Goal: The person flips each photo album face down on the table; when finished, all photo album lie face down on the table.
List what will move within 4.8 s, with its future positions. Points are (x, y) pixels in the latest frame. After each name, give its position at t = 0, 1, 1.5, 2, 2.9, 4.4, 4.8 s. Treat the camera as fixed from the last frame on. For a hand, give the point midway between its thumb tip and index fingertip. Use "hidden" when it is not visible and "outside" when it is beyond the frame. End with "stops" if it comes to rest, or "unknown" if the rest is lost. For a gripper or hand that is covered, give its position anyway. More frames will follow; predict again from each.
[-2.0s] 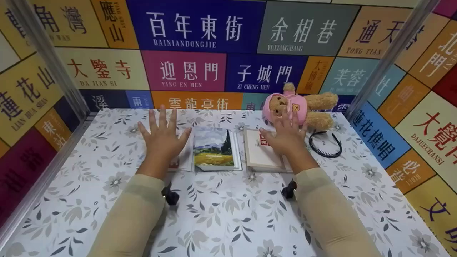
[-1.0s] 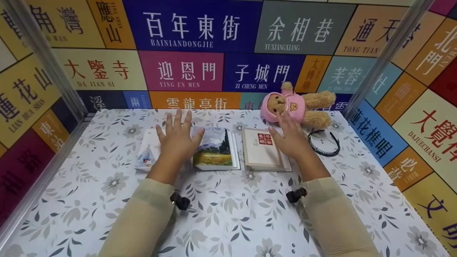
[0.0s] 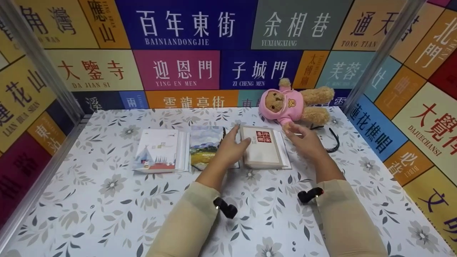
left hand: (247, 128) (251, 145) (253, 142) (249, 128) (261, 127) (259, 138) (256, 136)
right hand: (291, 123) (281, 145) (279, 145) (269, 142) (271, 124) (290, 131) (291, 137)

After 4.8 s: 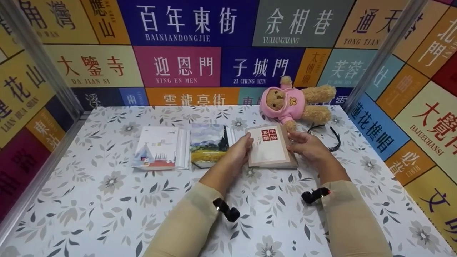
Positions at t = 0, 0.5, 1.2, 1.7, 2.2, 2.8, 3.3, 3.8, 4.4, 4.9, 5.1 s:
green photo album with landscape painting cover: (212, 145) (212, 145) (212, 145) (212, 145) (212, 145) (207, 144) (213, 139) (213, 136) (218, 138) (221, 139) (222, 141)
left hand: (257, 134) (252, 129) (221, 118) (198, 119) (198, 131) (197, 135) (202, 122) (215, 120) (215, 124) (220, 131) (221, 137)
right hand: (291, 136) (288, 130) (247, 124) (231, 126) (230, 133) (224, 139) (219, 135) (222, 123) (228, 122) (234, 124) (238, 125)

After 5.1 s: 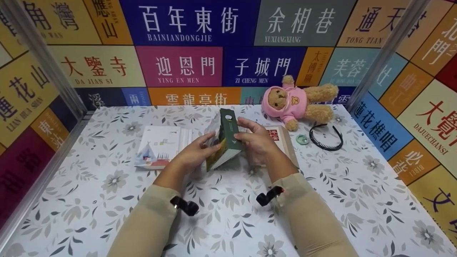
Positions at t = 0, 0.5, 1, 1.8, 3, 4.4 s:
left hand: (223, 136) (214, 138) (210, 136) (207, 134) (141, 123) (149, 121)
right hand: (240, 125) (244, 130) (244, 130) (241, 129) (176, 137) (175, 141)

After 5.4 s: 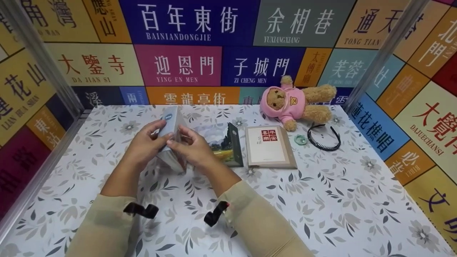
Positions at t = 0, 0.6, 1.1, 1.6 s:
left hand: (174, 124) (175, 126) (170, 135) (152, 133)
right hand: (178, 130) (188, 126) (189, 130) (192, 134)

